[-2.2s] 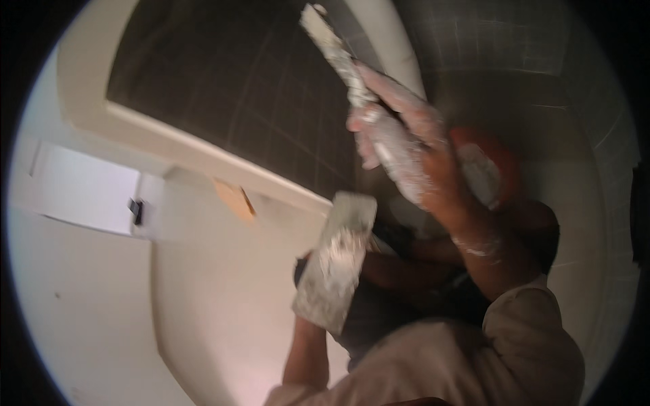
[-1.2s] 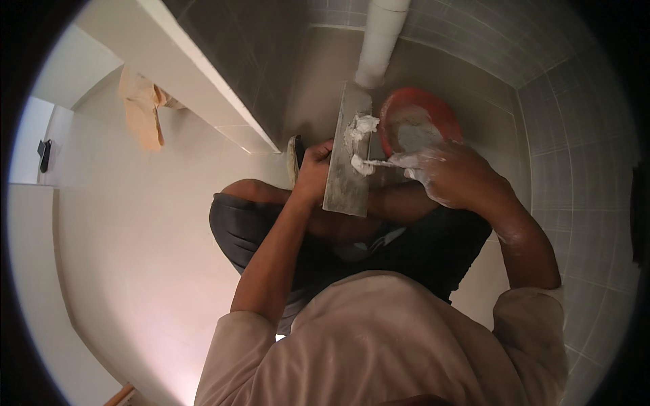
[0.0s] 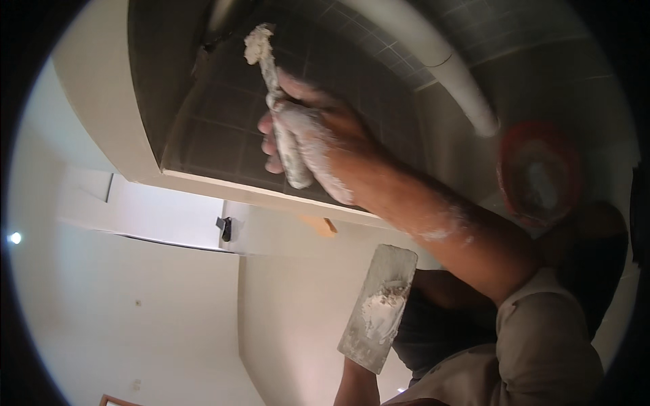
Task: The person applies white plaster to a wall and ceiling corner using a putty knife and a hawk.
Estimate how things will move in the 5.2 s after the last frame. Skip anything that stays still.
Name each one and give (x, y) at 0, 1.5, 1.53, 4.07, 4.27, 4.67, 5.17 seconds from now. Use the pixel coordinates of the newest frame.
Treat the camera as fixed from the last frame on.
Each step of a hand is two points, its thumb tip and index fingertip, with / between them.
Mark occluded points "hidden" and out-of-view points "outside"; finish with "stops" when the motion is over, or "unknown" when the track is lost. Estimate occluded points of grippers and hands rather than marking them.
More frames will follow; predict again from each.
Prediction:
plaster-covered putty knife: (276, 101) (188, 93) (188, 92) (206, 116) (226, 68) (212, 51) (225, 92)
right hand: (271, 110)/(265, 98) (173, 74)/(172, 84) (172, 71)/(172, 84) (194, 114)/(189, 94) (214, 59)/(203, 49) (192, 29)/(186, 28) (219, 79)/(207, 61)

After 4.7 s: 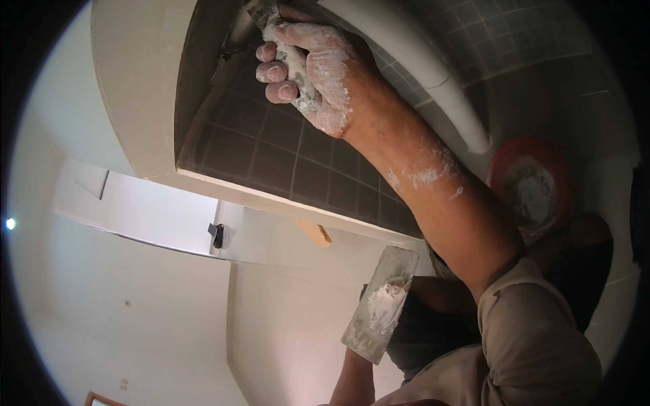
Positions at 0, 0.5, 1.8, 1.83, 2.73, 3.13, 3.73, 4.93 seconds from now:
plaster-covered putty knife: (287, 51) (297, 86) (499, 243) (499, 248) (515, 211) (472, 227) (273, 117) (263, 86)
rectangular metal plaster hawk: (380, 303) (385, 304) (460, 235) (460, 236) (472, 232) (446, 243) (384, 323) (385, 319)
left hand: (370, 300)/(381, 289) (371, 297)/(389, 288) (459, 240)/(465, 226) (460, 240)/(466, 226) (464, 231)/(474, 226) (439, 246)/(444, 236) (406, 317)/(401, 303) (403, 325)/(401, 308)
right hand: (276, 28)/(267, 25) (302, 75)/(281, 58) (508, 243)/(499, 245) (510, 247)/(502, 248) (526, 212)/(518, 212) (479, 224)/(465, 220) (273, 122)/(265, 118) (250, 89)/(246, 94)

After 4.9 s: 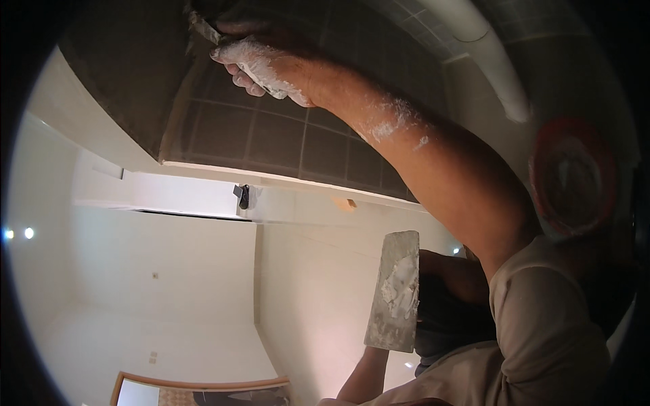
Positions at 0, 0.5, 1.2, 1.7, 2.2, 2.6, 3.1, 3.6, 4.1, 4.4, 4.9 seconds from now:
plaster-covered putty knife: (232, 53) (199, 71) (558, 147) (570, 190) (562, 184) (568, 172) (568, 197) (576, 202) (553, 221) (568, 239) (577, 232)
rectangular metal plaster hawk: (394, 291) (394, 293) (413, 274) (502, 221) (510, 223) (511, 227) (513, 225) (522, 216) (516, 223) (496, 209) (488, 205)
left hand: (411, 300)/(412, 281) (413, 300)/(412, 282) (413, 280)/(427, 267) (485, 220)/(500, 213) (491, 219)/(508, 216) (492, 222)/(510, 219) (507, 232)/(515, 222) (505, 215)/(523, 210) (507, 219)/(528, 210) (490, 210)/(506, 196) (474, 204)/(489, 192)
right hand: (216, 59)/(216, 64) (192, 88)/(193, 92) (563, 151)/(550, 123) (583, 198)/(584, 194) (570, 197)/(569, 191) (565, 192)/(566, 188) (577, 199)/(569, 191) (580, 221)/(572, 196) (565, 250)/(552, 217) (575, 262)/(569, 234) (580, 242)/(575, 214)

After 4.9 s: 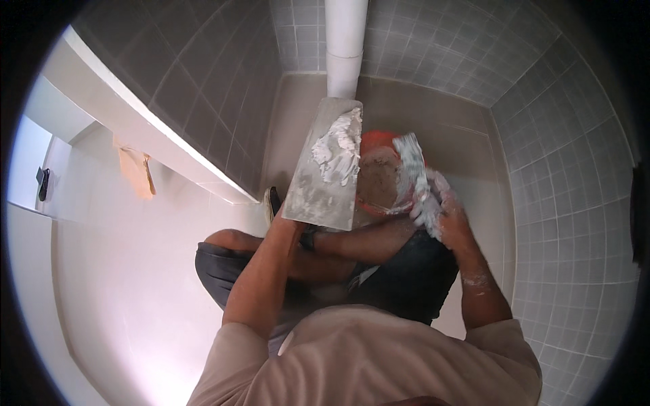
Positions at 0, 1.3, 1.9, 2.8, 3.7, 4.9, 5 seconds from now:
plaster-covered putty knife: (421, 185) (359, 161) (251, 26) hidden hidden (151, 1) (214, 50)
rectangular metal plaster hawk: (326, 164) (326, 168) (219, 250) (203, 287) (202, 279) (211, 265) (211, 263)
left hand: (312, 161)/(327, 154) (328, 176)/(330, 166) (214, 235)/(226, 223) (204, 268)/(214, 265) (201, 269)/(213, 260) (200, 253)/(212, 246) (200, 259)/(210, 250)
right hand: (426, 191)/(419, 172) (383, 169)/(370, 162) (265, 27)/(249, 17) unknown

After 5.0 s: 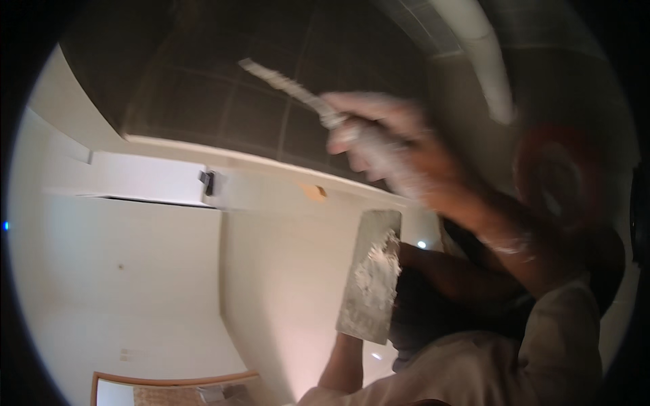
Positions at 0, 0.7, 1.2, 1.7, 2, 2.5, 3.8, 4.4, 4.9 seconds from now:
plaster-covered putty knife: (331, 118) (474, 206) (464, 211) (415, 255) (187, 134) (128, 88) (149, 83) (141, 68) (140, 42)
rectangular metal plaster hawk: (372, 276) (424, 233) (399, 253) (377, 233) (366, 250) (394, 245) (400, 237) (397, 238) (415, 234)
left hand: (362, 272)/(374, 263) (412, 240)/(423, 226) (396, 260)/(403, 247) (377, 238)/(382, 228) (354, 248)/(372, 236) (381, 229)/(397, 222) (392, 244)/(400, 231) (390, 245)/(400, 230) (404, 238)/(412, 225)
right hand: (348, 128)/(326, 104) (503, 232)/(482, 202) (461, 221)/(455, 209) (415, 253)/(416, 230) (173, 152)/(198, 120) (125, 83)/(122, 90) (143, 89)/(148, 82) (125, 62)/(116, 71) (125, 34)/(117, 49)

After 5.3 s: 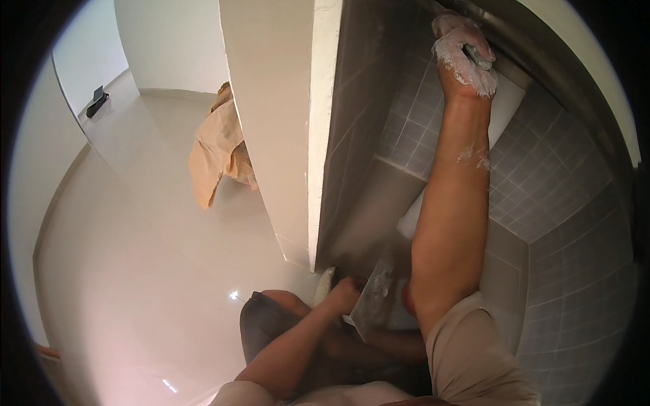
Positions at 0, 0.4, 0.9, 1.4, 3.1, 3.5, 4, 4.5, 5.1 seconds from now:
plaster-covered putty knife: (467, 47) (485, 51) (470, 81) (445, 83) (457, 87) (434, 101) (414, 53) (416, 62) (419, 33)
right hand: (477, 30)/(475, 26) (491, 30)/(490, 28) (487, 87)/(487, 75) (441, 87)/(446, 69) (472, 57)/(475, 53) (448, 94)/(437, 87) (424, 45)/(418, 46) (434, 50)/(426, 50) (443, 23)/(438, 22)

